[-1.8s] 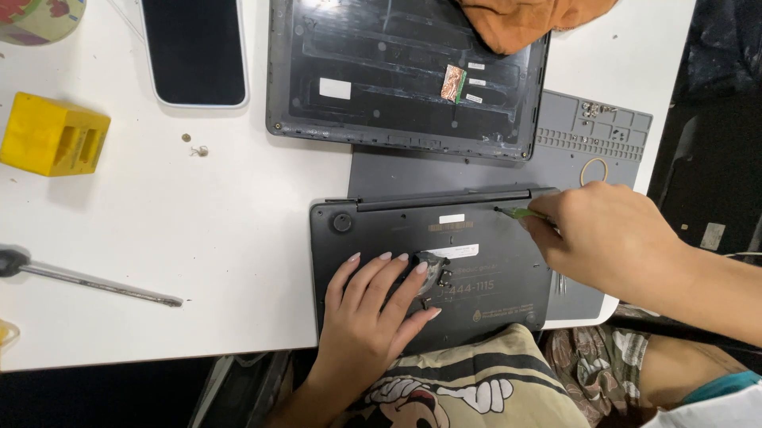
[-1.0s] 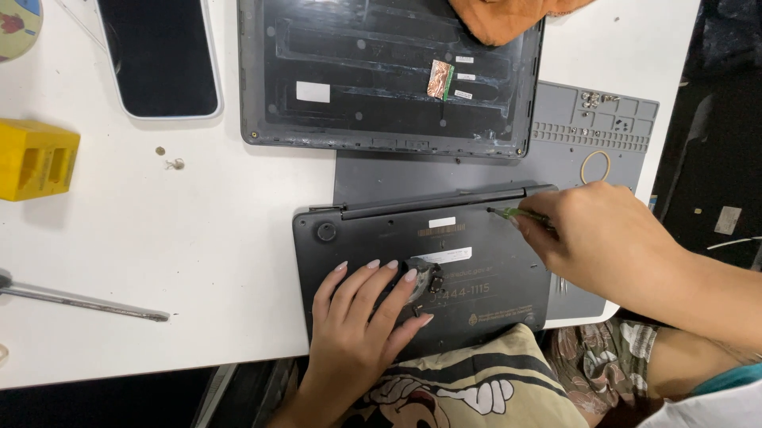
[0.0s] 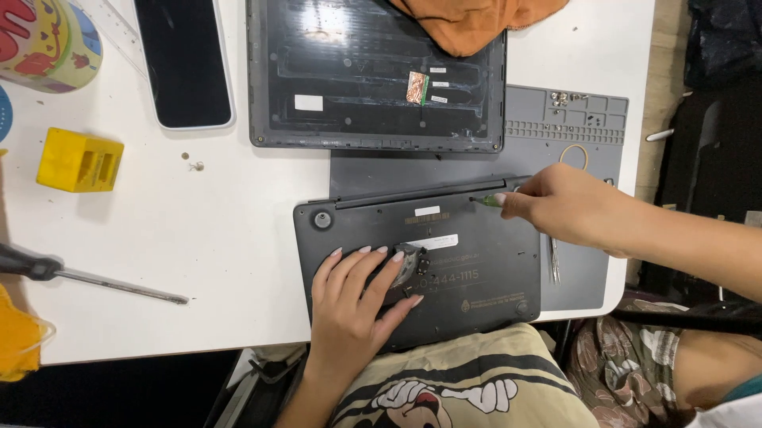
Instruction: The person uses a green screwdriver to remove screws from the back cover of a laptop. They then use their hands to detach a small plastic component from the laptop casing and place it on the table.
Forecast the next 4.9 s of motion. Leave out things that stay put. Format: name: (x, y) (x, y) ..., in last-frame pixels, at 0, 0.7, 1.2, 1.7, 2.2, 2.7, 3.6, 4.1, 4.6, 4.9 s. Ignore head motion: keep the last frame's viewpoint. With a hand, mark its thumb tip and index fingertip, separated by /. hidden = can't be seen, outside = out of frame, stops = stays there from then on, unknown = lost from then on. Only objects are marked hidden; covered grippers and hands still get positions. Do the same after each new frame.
right hand: (500, 196)/(505, 227) (529, 182)/(527, 196) (496, 196)/(533, 227) (532, 205)/(482, 195) (497, 198)/(511, 217) (525, 192)/(516, 201) (550, 195)/(542, 218) (494, 192)/(515, 223) (499, 207)/(527, 215) (528, 196)/(534, 216)

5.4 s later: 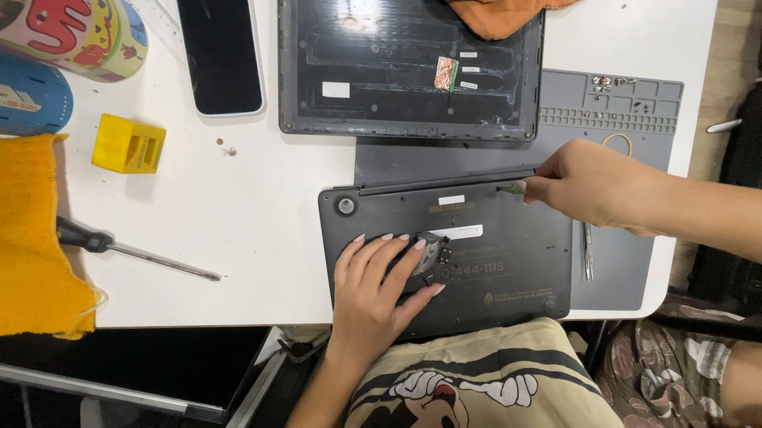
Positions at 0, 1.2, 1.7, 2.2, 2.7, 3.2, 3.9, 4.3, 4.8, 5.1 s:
green screwdriver: (516, 188) (522, 191) (519, 195) (521, 188) (515, 192) (528, 188) (538, 185) (544, 183) (573, 175) (528, 179)
curved gray magnet piece with screws: (426, 253) (429, 253) (428, 254) (428, 253) (429, 256) (430, 254) (427, 258) (417, 261) (397, 256) (387, 244)
right hand: (524, 184)/(528, 210) (527, 190)/(560, 223) (522, 226)/(550, 196) (529, 187)/(559, 220) (577, 176)/(566, 193) (531, 188)/(536, 213) (549, 186)/(552, 194) (523, 197)/(520, 184) (551, 188)/(536, 190) (516, 194)/(525, 195)

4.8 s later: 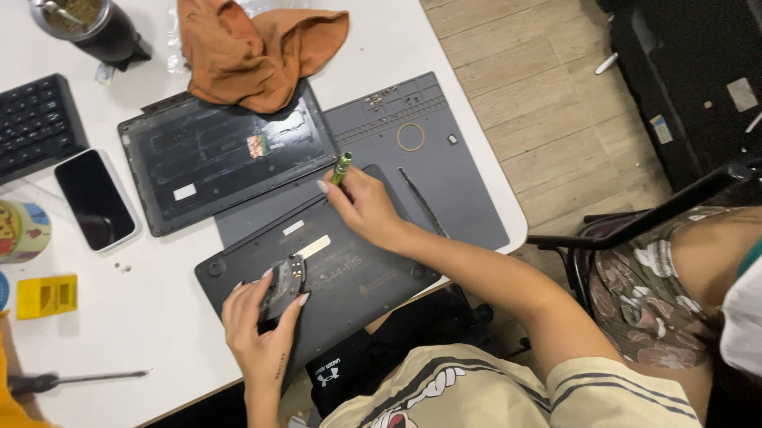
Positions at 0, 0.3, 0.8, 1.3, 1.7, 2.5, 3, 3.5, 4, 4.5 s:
green screwdriver: (341, 169) (317, 186) (317, 188) (307, 198) (318, 188) (320, 192) (306, 193) (305, 190) (296, 202) hidden
curved gray magnet piece with screws: (281, 289) (270, 283) (251, 272) (251, 265) (230, 287) stops
left hand: (301, 297)/(269, 275) (292, 290)/(261, 271) (277, 279)/(243, 262) (283, 264)/(251, 234) (315, 190)/(317, 171) (303, 194)/(300, 184) (294, 197)/(304, 179) (287, 192)/(304, 174) (271, 196)/(299, 181) (265, 199)/(288, 182)
right hand: (325, 185)/(326, 191) (312, 200)/(326, 198) (311, 200)/(328, 202) (309, 207)/(314, 200) (315, 203)/(316, 194) (311, 200)/(309, 199) (313, 199)/(313, 200) (322, 193)/(310, 203) (304, 222)/(322, 212) (297, 216)/(290, 203)

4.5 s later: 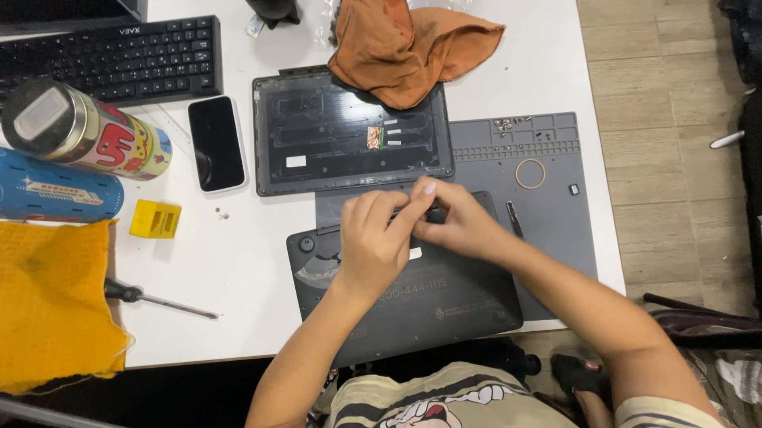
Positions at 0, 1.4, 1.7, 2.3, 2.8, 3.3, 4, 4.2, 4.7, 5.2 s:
green screwdriver: hidden hidden hidden hidden hidden hidden (483, 207) (485, 215) (468, 224) (469, 220)
left hand: (407, 211)/(430, 199) (423, 221)/(438, 215) (439, 228)/(446, 218) (449, 215)/(443, 215) (447, 218)/(447, 218) (453, 220)/(435, 215) (416, 306)/(417, 286) (418, 309)/(417, 282) (412, 300)/(411, 275) (400, 298)/(415, 277)
right hand: (407, 225)/(407, 211) (401, 208)/(422, 216) (413, 233)/(432, 229) (412, 241)/(423, 215) (420, 238)/(431, 232) (430, 218)/(441, 217) (473, 218)/(477, 204) (483, 217)/(489, 211) (460, 226)/(469, 216) (458, 216)/(470, 215)

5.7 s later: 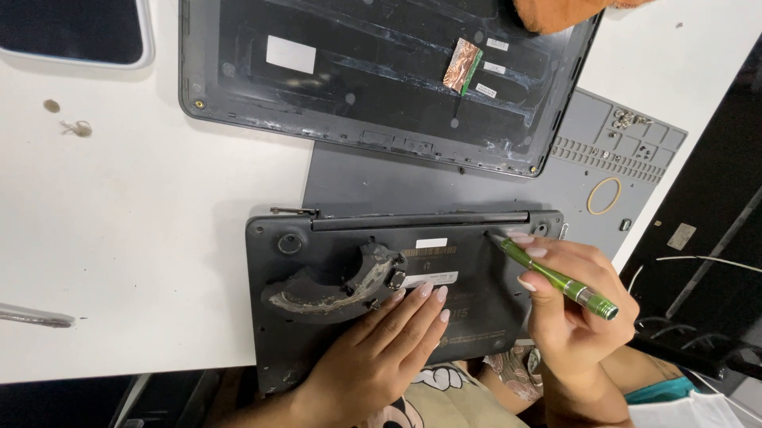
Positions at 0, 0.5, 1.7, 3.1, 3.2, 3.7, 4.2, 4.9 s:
green screwdriver: (554, 275) (576, 285) (575, 294) hidden hidden (522, 254) (643, 300) (578, 254)
curved gray magnet piece with screws: (337, 291) (337, 291) (337, 291) (337, 291) (337, 291) (337, 291) (337, 291) (357, 279)
left hand: (422, 357)/(447, 316) (436, 348)/(447, 315) (468, 396)/(486, 366) (648, 344)/(651, 326) (623, 366)/(655, 339) (612, 332)/(620, 318) (553, 339)/(573, 328) (383, 307)/(379, 271)
right hand: (530, 273)/(538, 260) (539, 284)/(534, 256) (586, 300)/(558, 298) (423, 273)/(458, 226) (419, 259)/(446, 224) (434, 227)/(454, 215) (664, 283)/(600, 273) (616, 239)/(550, 234)

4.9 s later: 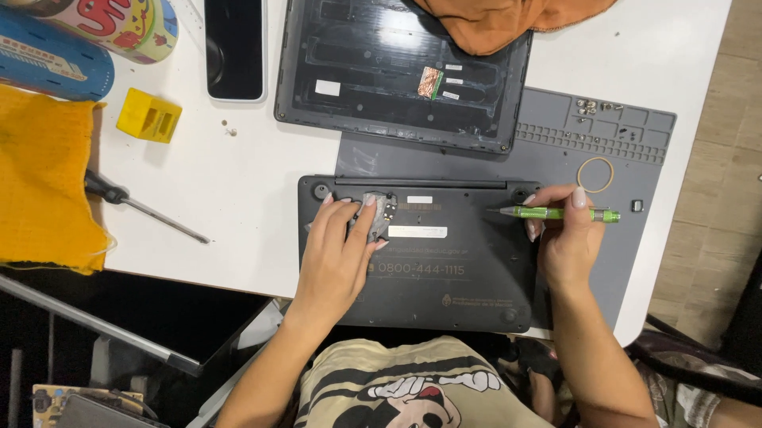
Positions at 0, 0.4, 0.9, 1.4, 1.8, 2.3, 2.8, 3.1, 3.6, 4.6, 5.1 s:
green screwdriver: (557, 213) (553, 214) (556, 214) (553, 213) (553, 223) (547, 228) (546, 213) (550, 207) (527, 204) (509, 197) (505, 197)
curved gray magnet piece with screws: (363, 218) (405, 215) (471, 198) (465, 200) (463, 202) (463, 202) (454, 200) (430, 191) (431, 184) (428, 178) (432, 186)
left hand: (379, 237)/(371, 202) (418, 230)/(422, 197) (476, 216)/(484, 183) (466, 219)/(477, 181) (465, 222)/(473, 184) (466, 220)/(472, 182) (457, 218)/(460, 181) (439, 209)/(436, 172) (435, 202)/(434, 166) (430, 190)/(427, 159) (431, 196)/(430, 164)
right hand: (581, 190)/(532, 201) (573, 193)/(528, 202) (579, 197)/(533, 202) (580, 195)/(537, 198) (582, 203)/(537, 211) (568, 205)/(530, 219) (576, 203)/(527, 197) (546, 196)/(531, 192) (492, 197)/(502, 189) (478, 196)/(479, 186) (468, 194)/(473, 186)

